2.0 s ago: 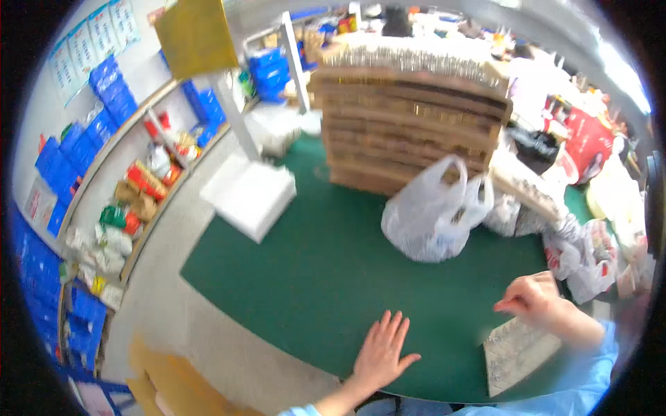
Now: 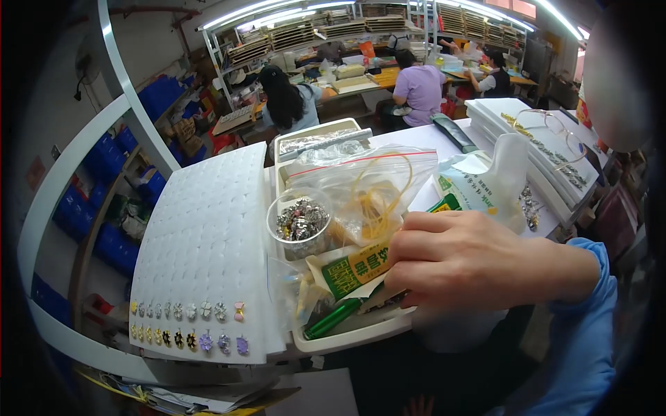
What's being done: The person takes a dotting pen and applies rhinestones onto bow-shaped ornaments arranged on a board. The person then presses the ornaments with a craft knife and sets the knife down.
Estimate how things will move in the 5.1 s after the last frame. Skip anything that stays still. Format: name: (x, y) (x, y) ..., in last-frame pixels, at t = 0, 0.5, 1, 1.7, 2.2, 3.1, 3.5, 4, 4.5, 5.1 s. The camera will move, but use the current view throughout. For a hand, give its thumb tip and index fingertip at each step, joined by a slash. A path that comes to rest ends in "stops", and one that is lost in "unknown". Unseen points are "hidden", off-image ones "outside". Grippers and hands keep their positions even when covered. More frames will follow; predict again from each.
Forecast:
dark floral-patterned dotting pen: hidden hidden hidden (504, 307) (569, 304) hidden hidden (562, 282) (545, 275) (543, 279)
left hand: (437, 412)/(426, 395) (439, 413)/(430, 393) outside/(434, 396) outside/(432, 396) (462, 402)/(451, 390) (529, 348)/(519, 343) (522, 337)/(514, 333) (529, 320)/(524, 319) stops
right hand: (418, 289)/(417, 279) (422, 288)/(416, 274) (439, 289)/(444, 279) (528, 324)/(514, 300) (575, 305)/(572, 299) (566, 302)/(566, 301) (567, 305)/(568, 303) (561, 282)/(558, 282) (543, 278)/(544, 275) (542, 282)/(542, 279)

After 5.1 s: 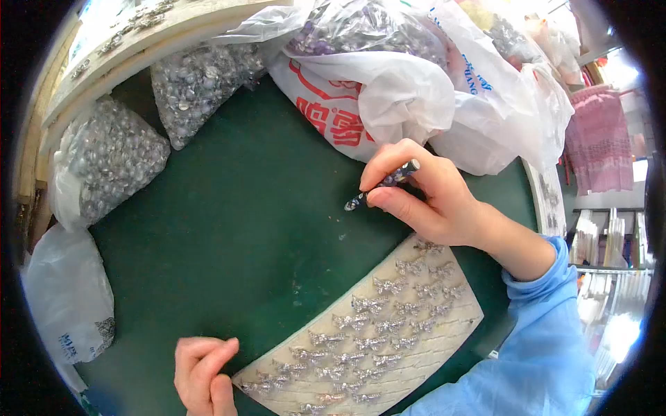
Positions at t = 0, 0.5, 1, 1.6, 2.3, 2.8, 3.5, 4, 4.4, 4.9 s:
dark floral-patterned dotting pen: (383, 185) (400, 177) (404, 173) (407, 163) (393, 181) (392, 183) (389, 183) (381, 202) (390, 241) (380, 251)
left hand: (238, 375)/(237, 346) (297, 253)/(322, 213) (292, 257)/(321, 213) (267, 262)/(271, 216) (276, 261)/(311, 225) (276, 246)/(279, 234) (291, 252)/(288, 246) (275, 268)/(279, 239) (286, 274)/(293, 261) (289, 273)/(294, 259)
right hand: (375, 198)/(373, 181) (394, 190)/(388, 177) (401, 187)/(393, 173) (409, 171)/(396, 154) (389, 193)/(380, 177) (386, 196)/(380, 178) (386, 194)/(377, 179) (376, 216)/(367, 197) (371, 256)/(379, 242) (366, 263)/(373, 249)

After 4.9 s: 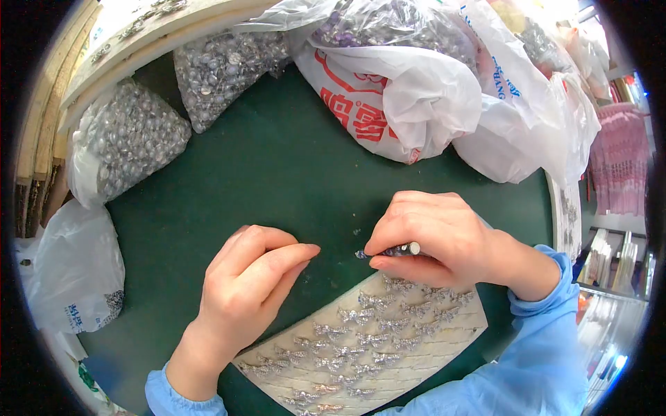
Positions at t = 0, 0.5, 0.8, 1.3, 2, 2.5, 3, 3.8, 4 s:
dark floral-patterned dotting pen: (391, 251) (392, 249) (405, 246) (472, 330) (457, 378) (455, 376) (439, 380) (367, 370) (356, 363)
left hand: (300, 263)/(306, 250) (301, 263)/(307, 249) (299, 261)/(305, 247) (235, 284)/(242, 271) (211, 330)/(218, 320) (212, 329)/(217, 319) (215, 331)/(220, 321) stops
right hand: (376, 261)/(385, 248) (377, 260)/(385, 246) (389, 261)/(390, 245) (450, 340)/(458, 332) (436, 378)/(448, 377) (435, 377)/(448, 374) (415, 379)/(425, 378) (347, 368)/(350, 367) (336, 363)/(341, 360)

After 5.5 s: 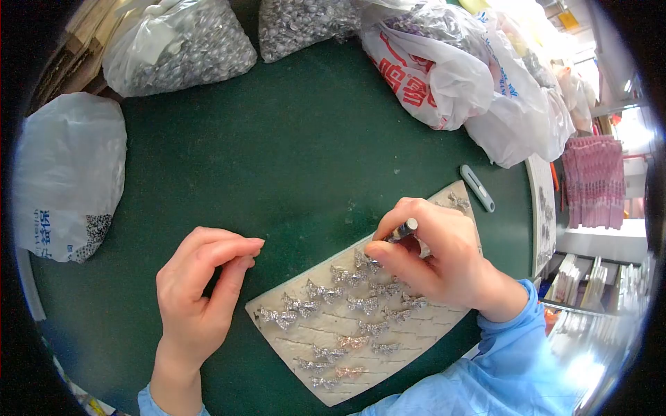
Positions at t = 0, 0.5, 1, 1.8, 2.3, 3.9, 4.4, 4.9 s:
dark floral-patterned dotting pen: (393, 237) (391, 226) (390, 222) (396, 226) (406, 249) (402, 245) stops
right hand: (368, 254)/(390, 239) (368, 243)/(397, 232) (372, 234)/(387, 228) (371, 241)/(392, 229) (391, 254)/(392, 245) (385, 249)/(389, 241) stops

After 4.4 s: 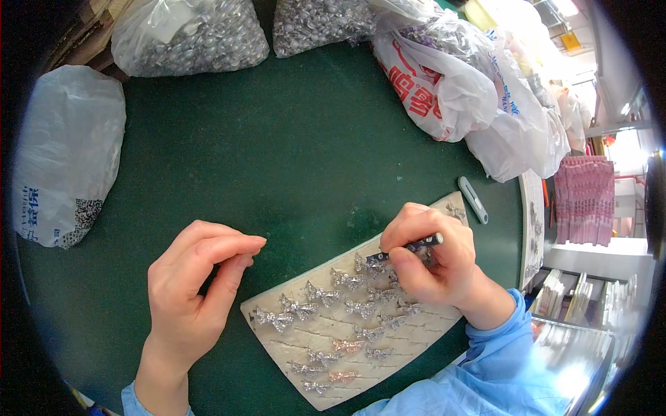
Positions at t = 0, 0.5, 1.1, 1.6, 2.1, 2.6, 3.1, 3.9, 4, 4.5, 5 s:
dark floral-patterned dotting pen: (406, 248) (404, 248) (406, 251) (407, 252) (449, 246) (513, 236) (547, 208) (509, 250) stops
right hand: (386, 253)/(395, 243) (384, 253)/(393, 246) (385, 254)/(394, 246) (385, 254)/(395, 246) (433, 247)/(441, 237) (514, 225)/(507, 219) (565, 193)/(549, 193) (515, 242)/(507, 239) stops

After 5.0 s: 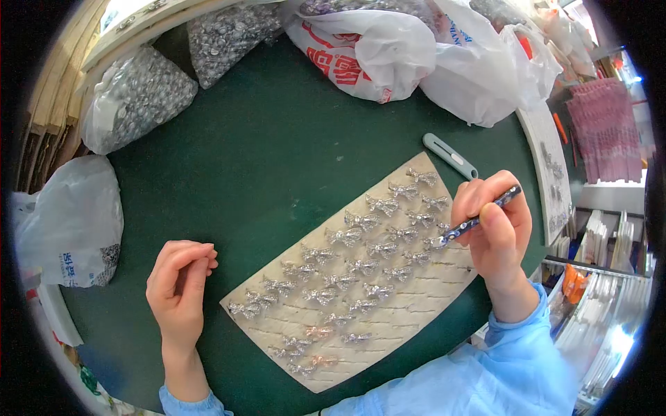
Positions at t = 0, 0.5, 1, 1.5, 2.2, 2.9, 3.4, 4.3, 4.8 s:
dark floral-patterned dotting pen: (479, 217) (382, 282) (372, 276) (369, 279) stops
right hand: (483, 210)/(474, 206) (368, 284)/(370, 270) (357, 278)/(357, 273) unknown

